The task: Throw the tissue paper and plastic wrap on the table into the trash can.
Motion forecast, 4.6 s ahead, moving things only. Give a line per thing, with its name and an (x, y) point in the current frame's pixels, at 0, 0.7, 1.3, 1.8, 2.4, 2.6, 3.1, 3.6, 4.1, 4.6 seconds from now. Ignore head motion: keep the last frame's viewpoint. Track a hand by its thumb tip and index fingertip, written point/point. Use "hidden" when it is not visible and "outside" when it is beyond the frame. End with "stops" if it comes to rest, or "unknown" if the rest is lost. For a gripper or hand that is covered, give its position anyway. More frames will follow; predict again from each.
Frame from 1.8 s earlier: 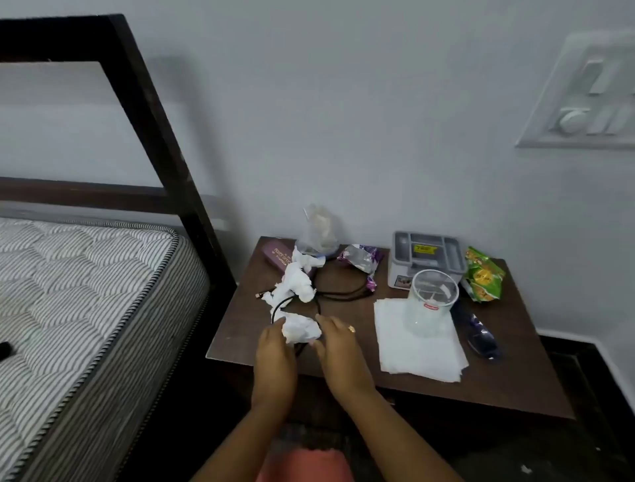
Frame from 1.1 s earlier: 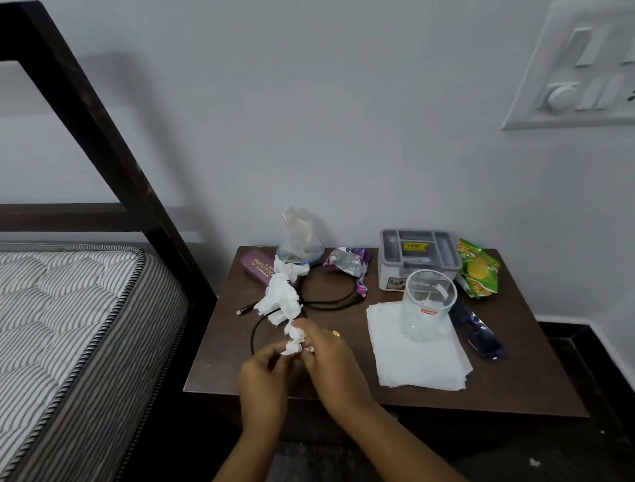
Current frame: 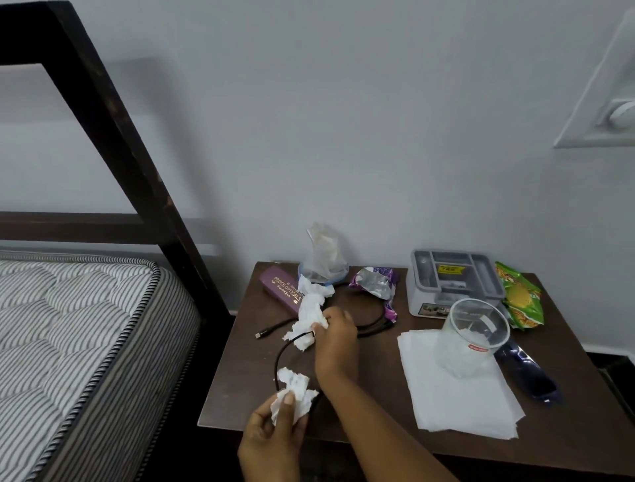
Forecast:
crumpled white tissue: (295, 395) (302, 392) outside outside outside outside hidden hidden hidden hidden
large crumpled white tissue: (311, 314) (318, 310) outside outside outside outside hidden hidden hidden hidden
small crumpled white tissue: (299, 340) (299, 340) (299, 340) (299, 340) (299, 340) (299, 340) (299, 340) (299, 340) (300, 342) (278, 315)
left hand: (290, 394)/(288, 394) (301, 385)/(297, 393) (540, 475)/(549, 471) outside outside outside (598, 475)/(609, 459) (284, 332)/(278, 328) (299, 336)/(301, 333) (268, 309)/(270, 304)
right hand: (318, 323)/(320, 319) (336, 313)/(332, 319) outside/(544, 460) outside outside outside outside (307, 321)/(304, 315) (306, 328)/(296, 325) (311, 296)/(313, 280)

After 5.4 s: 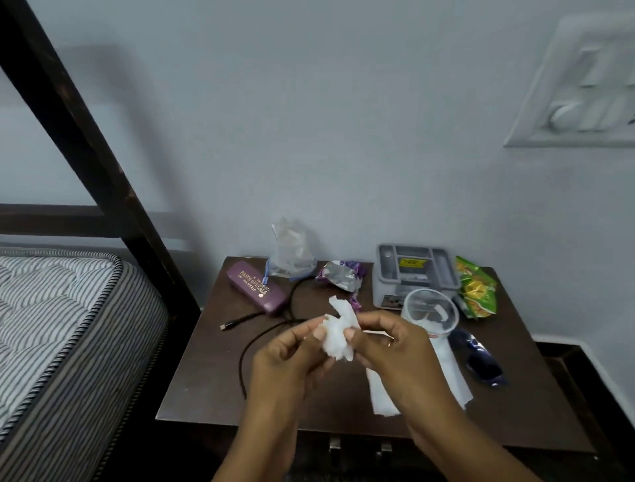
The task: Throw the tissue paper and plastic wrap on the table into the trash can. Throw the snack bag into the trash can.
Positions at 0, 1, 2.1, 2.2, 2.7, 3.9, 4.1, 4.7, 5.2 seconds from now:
small crumpled white tissue: (334, 338) outside hidden hidden hidden hidden hidden hidden hidden
small crumpled white tissue: (343, 323) outside hidden hidden hidden hidden hidden hidden hidden
clear plastic bag: (291, 250) (291, 250) (291, 250) (291, 250) (285, 249) outside outside outside outside
left hand: (324, 329)/(332, 321) outside (391, 398)/(391, 381) (325, 365)/(327, 348) (278, 263)/(253, 242) outside outside outside (289, 302)/(288, 289)
right hand: (345, 330)/(339, 322) outside unknown

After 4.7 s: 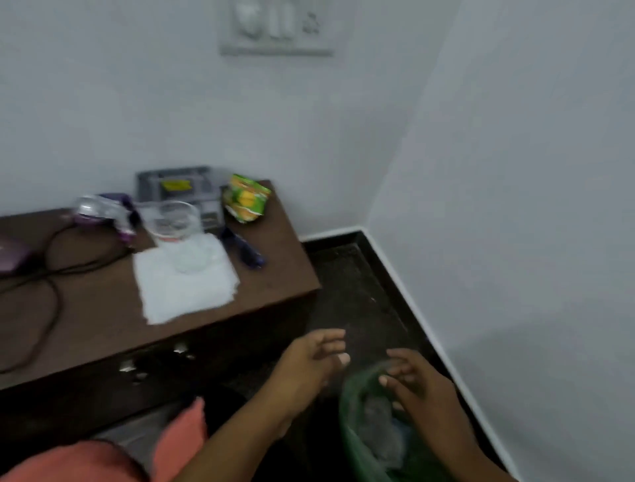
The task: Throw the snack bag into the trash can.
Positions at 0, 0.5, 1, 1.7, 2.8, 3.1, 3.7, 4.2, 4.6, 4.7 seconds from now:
purple and silver wrapper: (103, 211) (103, 211) (90, 206) (3, 178) (452, 411) (434, 432) hidden hidden hidden hidden
green snack bag: (246, 198) (246, 198) (246, 198) (246, 198) (246, 198) (246, 198) (246, 198) (246, 189) (298, 192) (323, 220)
left hand: (350, 355)/(348, 332) outside (80, 215)/(83, 205) (1, 204)/outside (453, 434)/(425, 381) (404, 355)/(350, 308) (269, 201)/(239, 204) (256, 205)/(256, 203) (304, 218)/(302, 205) (329, 251)/(325, 236)
right hand: (379, 386)/(381, 360) (34, 292)/(39, 261) (101, 224)/(108, 197) (39, 202)/(25, 165) (450, 419)/(449, 393) (429, 404)/(426, 373) (273, 191)/(282, 178) (256, 200)/(254, 193) (308, 208)/(309, 193) (334, 235)/(334, 220)

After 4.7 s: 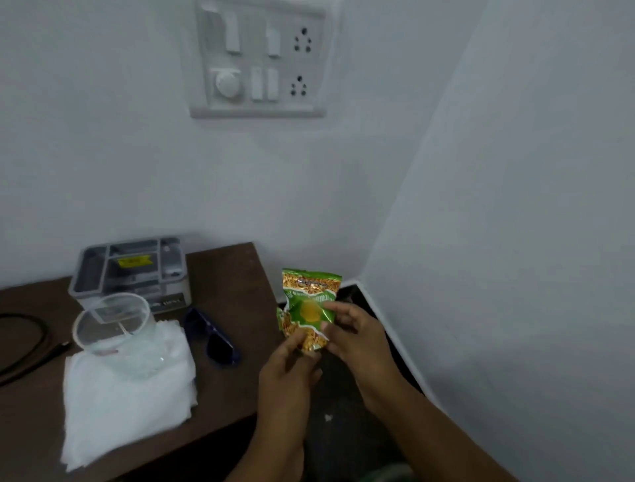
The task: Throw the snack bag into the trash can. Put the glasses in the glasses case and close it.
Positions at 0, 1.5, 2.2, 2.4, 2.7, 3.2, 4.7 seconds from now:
green snack bag: (309, 308) outside hidden hidden hidden hidden hidden
blue sunglasses: (211, 337) (211, 337) (211, 337) (211, 337) (211, 337) (220, 333) (65, 394)
stack of white napkins: (129, 393) (129, 393) (129, 393) (130, 390) (124, 394) (168, 385) (226, 346)
clear drinking glass: (121, 334) (121, 334) (118, 335) (123, 333) (127, 334) (163, 332) (217, 300)
left hand: (317, 350)/(311, 328) outside/(216, 466) (133, 425)/(107, 374) (145, 435)/(125, 419) (130, 428)/(115, 370) (165, 426)/(144, 360) outside
right hand: (322, 327)/(322, 306) outside/(353, 477) (109, 372)/(132, 322) (117, 371)/(141, 320) (150, 384)/(163, 343) (211, 342)/(211, 323) (69, 401)/(77, 390)

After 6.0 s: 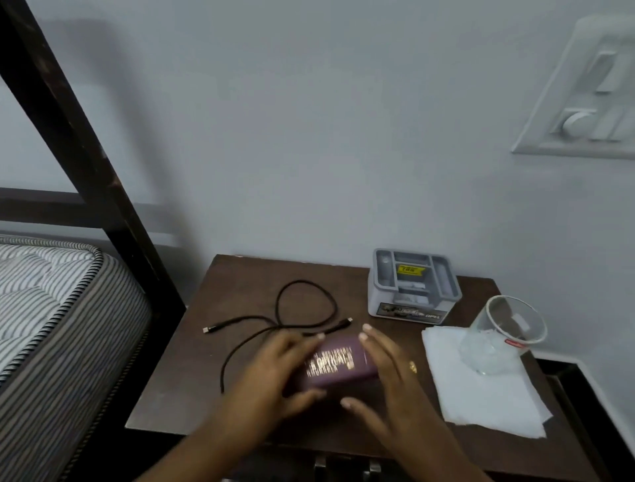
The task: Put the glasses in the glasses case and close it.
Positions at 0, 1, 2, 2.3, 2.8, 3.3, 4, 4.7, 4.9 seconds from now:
blue sunglasses: hidden (363, 360) (363, 360) (363, 360) (363, 360) (365, 360) (263, 362) (265, 383) (264, 384)
purple glasses case: (334, 362) (331, 404) (259, 378) stops
left hand: (325, 397)/(328, 335) (334, 448)/(324, 380) (247, 421)/(221, 342) (249, 425)/(213, 347) (348, 369)/(336, 319) (339, 362)/(341, 325) (243, 399)/(240, 362) (247, 407)/(241, 372) (245, 407)/(230, 357)
right hand: (342, 401)/(355, 333) (349, 440)/(356, 408) (308, 348)/(306, 356) (303, 358)/(301, 351) (389, 381)/(400, 337) (393, 376)/(387, 344) (299, 366)/(286, 333) (301, 384)/(290, 357) (301, 383)/(290, 357)

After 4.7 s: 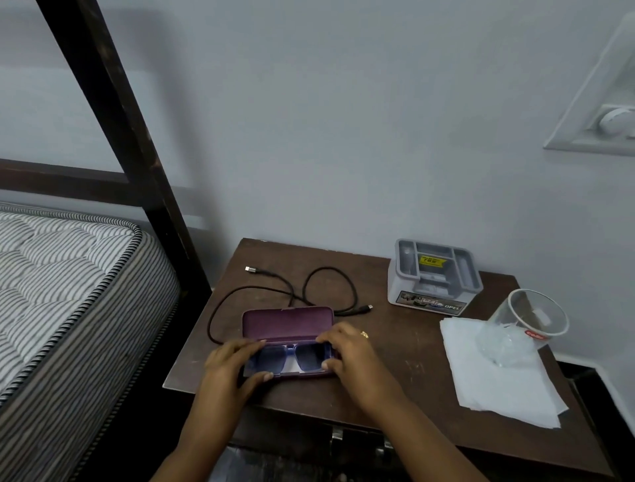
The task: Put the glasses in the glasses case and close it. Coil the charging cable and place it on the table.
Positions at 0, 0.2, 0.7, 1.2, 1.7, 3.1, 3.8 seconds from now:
purple glasses case: (288, 349) (288, 349) (297, 354) (300, 361) (303, 367) (313, 307) (310, 308)
black charging cable: (295, 296) (295, 296) (295, 296) (295, 296) (295, 296) (295, 296) (302, 274)
left hand: (272, 378)/(267, 345) (271, 377)/(259, 330) (273, 385)/(248, 321) (274, 387)/(252, 328) (279, 387)/(271, 344) (273, 305)/(272, 287) (227, 291)/(224, 286)
right hand: (323, 360)/(313, 335) (323, 359)/(313, 335) (333, 316)/(323, 311) (334, 366)/(333, 336) (332, 383)/(330, 344) (349, 314)/(354, 285) (364, 295)/(353, 293)

